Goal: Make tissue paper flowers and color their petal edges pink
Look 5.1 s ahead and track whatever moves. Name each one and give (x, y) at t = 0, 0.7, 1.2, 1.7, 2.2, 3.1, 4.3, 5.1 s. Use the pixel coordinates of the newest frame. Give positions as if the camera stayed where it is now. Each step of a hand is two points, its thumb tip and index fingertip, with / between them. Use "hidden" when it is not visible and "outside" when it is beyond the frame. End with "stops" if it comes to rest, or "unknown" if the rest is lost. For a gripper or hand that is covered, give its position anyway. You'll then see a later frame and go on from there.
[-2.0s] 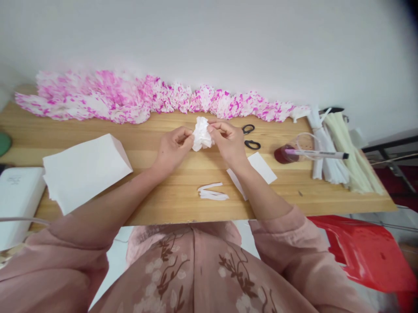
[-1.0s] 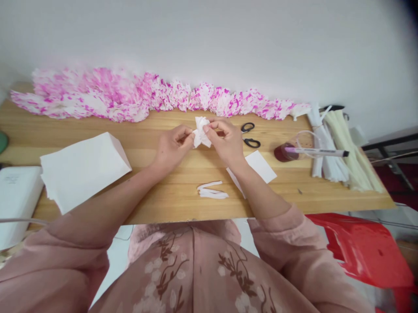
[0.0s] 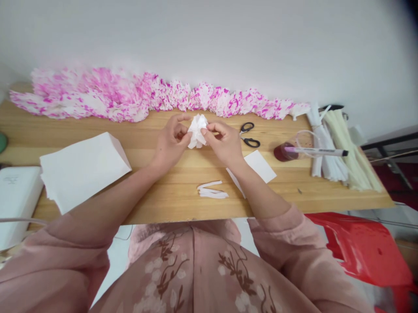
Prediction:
left hand: (195, 134)/(190, 119) (185, 126)/(181, 116) unknown
right hand: (202, 128)/(204, 136) (204, 126)/(206, 128) (201, 133)/(202, 126) (203, 132)/(201, 132) (200, 134)/(199, 138) stops

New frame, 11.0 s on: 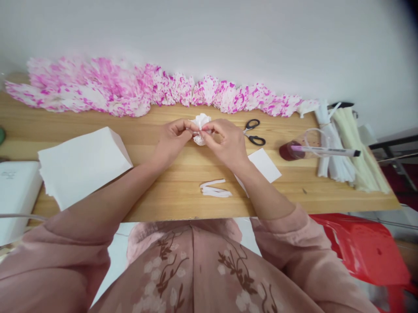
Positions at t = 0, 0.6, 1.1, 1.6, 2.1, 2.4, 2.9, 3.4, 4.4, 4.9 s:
right hand: (202, 132)/(200, 132) (203, 131)/(200, 134) (204, 128)/(203, 132) (206, 128)/(205, 132) (205, 131)/(202, 135) (205, 127)/(205, 130) (206, 125)/(208, 130) (203, 130)/(206, 135) (205, 126)/(207, 132) (206, 126)/(207, 130)

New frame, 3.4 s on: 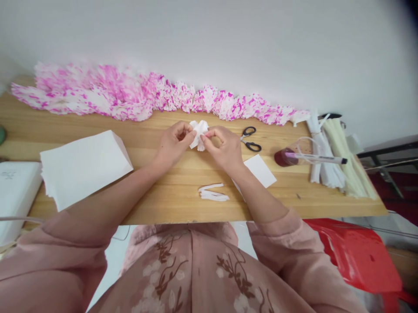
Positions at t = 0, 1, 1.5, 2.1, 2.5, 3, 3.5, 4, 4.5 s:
left hand: (198, 133)/(191, 136) (199, 134)/(196, 135) (196, 130)/(194, 135) (198, 132)/(195, 138) (199, 131)/(192, 136) (198, 134)/(195, 141) (198, 132)/(196, 137) (200, 137)/(198, 143) (198, 136)/(197, 141)
right hand: (203, 135)/(205, 140) (205, 132)/(207, 137) (206, 132)/(207, 136) (209, 128)/(209, 135) (204, 135)/(204, 139) (203, 135)/(205, 132) (207, 130)/(208, 135) (204, 135)/(204, 135) (206, 130)/(208, 135)

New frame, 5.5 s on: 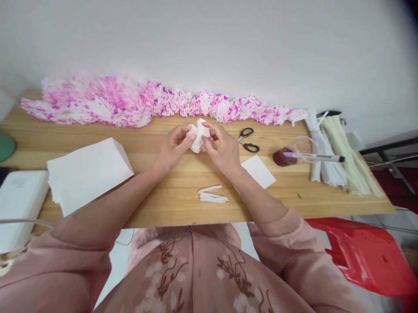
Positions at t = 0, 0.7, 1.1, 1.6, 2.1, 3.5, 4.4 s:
white tissue paper flower: (199, 136) (196, 136) (195, 137) (194, 135) (194, 135) (198, 137) (204, 142)
left hand: (198, 132)/(194, 134) (195, 138)/(190, 131) (193, 139)/(191, 129) (189, 133)/(185, 124) (191, 139)/(187, 120) (190, 140)/(187, 149) (197, 146)/(198, 153)
right hand: (204, 137)/(201, 125) (193, 147)/(195, 125) (200, 142)/(195, 127) (197, 143)/(198, 124) (204, 136)/(200, 125) (200, 140)/(196, 124) (207, 132)/(205, 123)

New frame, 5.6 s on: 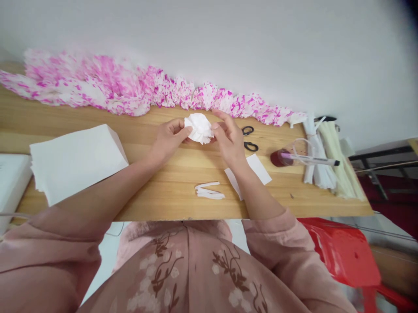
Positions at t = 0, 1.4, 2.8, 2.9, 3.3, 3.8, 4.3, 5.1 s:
left hand: (194, 128)/(187, 134) (196, 138)/(196, 142) (194, 137)/(195, 142) (192, 137)/(194, 140) (193, 136)/(193, 139) (192, 134)/(193, 137) (193, 137)/(197, 139) (193, 138)/(195, 141)
right hand: (213, 124)/(210, 111) (207, 130)/(206, 119) (201, 134)/(199, 124) (203, 132)/(201, 123) (202, 134)/(198, 135) (206, 132)/(201, 135) (201, 134)/(196, 135) (201, 136)/(196, 137)

